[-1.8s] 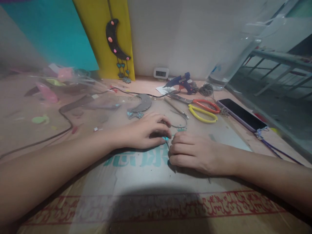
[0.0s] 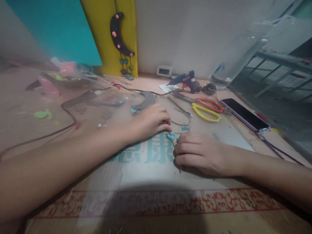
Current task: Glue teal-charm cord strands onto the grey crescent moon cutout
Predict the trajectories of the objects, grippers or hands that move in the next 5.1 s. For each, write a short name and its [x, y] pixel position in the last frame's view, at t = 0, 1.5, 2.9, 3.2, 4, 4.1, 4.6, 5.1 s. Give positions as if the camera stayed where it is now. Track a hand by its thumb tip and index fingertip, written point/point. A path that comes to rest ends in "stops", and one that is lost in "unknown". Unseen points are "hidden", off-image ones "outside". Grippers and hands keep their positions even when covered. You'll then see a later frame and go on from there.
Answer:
left hand: [172, 129]/[168, 127] [168, 137]/[168, 135] [168, 138]/[169, 135] [168, 138]/[168, 135] [168, 139]/[168, 135] [169, 138]/[168, 135] [169, 138]/[168, 137] [170, 136]/[172, 132]
right hand: [182, 161]/[175, 164] [176, 139]/[171, 131] [175, 136]/[171, 136] [175, 136]/[172, 134] [175, 136]/[172, 135] [176, 135]/[172, 136] [179, 137]/[173, 140] [176, 137]/[173, 139]

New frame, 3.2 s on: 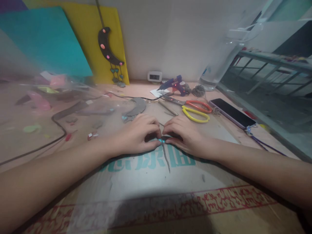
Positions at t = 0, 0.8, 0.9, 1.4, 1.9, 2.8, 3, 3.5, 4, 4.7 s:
left hand: [159, 142]/[159, 139] [159, 142]/[159, 139] [160, 142]/[159, 139] [160, 142]/[159, 141] [161, 139]/[162, 136] [155, 133]/[161, 131] [152, 125]/[157, 124] [117, 96]/[119, 98] unknown
right hand: [165, 140]/[162, 138] [165, 139]/[162, 139] [166, 139]/[163, 140] [168, 140]/[164, 143] [166, 140]/[164, 143] [174, 125]/[177, 127] [175, 120]/[175, 125] [172, 122]/[177, 127] [171, 122]/[174, 126] [172, 124]/[171, 126]

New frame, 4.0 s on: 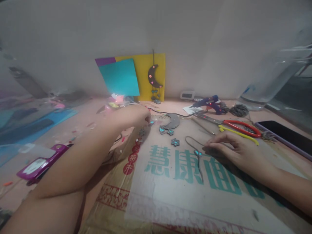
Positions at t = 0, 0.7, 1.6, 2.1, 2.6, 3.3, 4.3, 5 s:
grey flower charm with teal center: [175, 142] [175, 142] [201, 158] [203, 155] [198, 147] [203, 154] [196, 149] [196, 145]
right hand: [209, 141]/[211, 145] [210, 143]/[207, 144] [205, 166]/[205, 159] [212, 159]/[208, 160] [218, 146]/[211, 151] [207, 153]/[205, 156] [217, 135]/[216, 143] [217, 113]/[216, 106]

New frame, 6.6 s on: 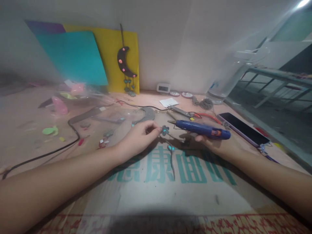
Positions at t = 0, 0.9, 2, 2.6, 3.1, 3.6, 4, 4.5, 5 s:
dark blue hot glue gun: [201, 130] [196, 135] [195, 135] [196, 135] [199, 134] [197, 135] [197, 135] [196, 135] [197, 138]
right hand: [190, 136]/[190, 131] [184, 139]/[191, 139] [183, 139]/[193, 140] [184, 139]/[193, 139] [186, 140]/[191, 139] [184, 140]/[194, 139] [183, 139]/[195, 139] [182, 140]/[196, 140] [184, 143]/[195, 141]

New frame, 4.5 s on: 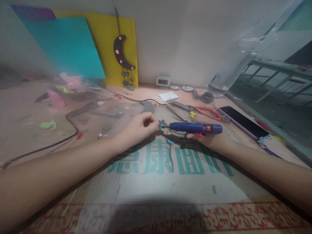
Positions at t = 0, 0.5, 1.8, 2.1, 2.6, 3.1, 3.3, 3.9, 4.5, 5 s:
grey flower charm with teal center: [162, 124] [161, 123] [163, 126] [162, 127] [164, 127] [165, 132] [169, 139] [163, 161] [171, 161] [175, 167]
dark blue hot glue gun: [195, 128] [196, 131] [196, 128] [197, 123] [196, 83] [184, 90] stops
left hand: [158, 124]/[155, 128] [157, 122]/[153, 126] [159, 126]/[156, 130] [159, 126]/[156, 130] [160, 127]/[157, 131] [163, 131]/[156, 134] [165, 138]/[159, 141] [159, 156]/[151, 162] [165, 155]/[162, 153] [169, 178]/[160, 166]
right hand: [181, 133]/[195, 133] [183, 136]/[194, 135] [183, 133]/[194, 132] [186, 127]/[195, 127] [192, 88]/[192, 90] [188, 90]/[193, 86] [198, 94]/[205, 79] [182, 173]/[178, 173] [181, 156]/[178, 158] [183, 154]/[179, 154]

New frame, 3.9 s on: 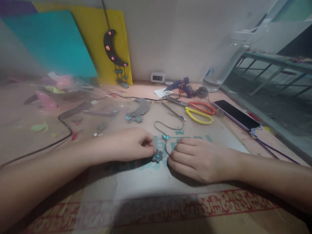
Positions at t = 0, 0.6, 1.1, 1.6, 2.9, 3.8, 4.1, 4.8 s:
grey cord with teal heart charm: [166, 137] [165, 138] [166, 138] [166, 137] [172, 139] [169, 141] stops
grey flower charm with teal center: [157, 156] [166, 156] [170, 162] [170, 162] [170, 162] [168, 158] stops
left hand: [155, 152]/[147, 158] [161, 150]/[158, 149] [165, 172]/[156, 161] [163, 166]/[169, 158] [171, 144]/[172, 146] [169, 148]/[169, 152] stops
right hand: [177, 167]/[173, 167] [176, 151]/[173, 152] [177, 148]/[174, 149] [178, 142]/[175, 143] [177, 146]/[175, 146] [174, 167]/[172, 167] [175, 167]/[171, 167] [183, 168]/[185, 176]

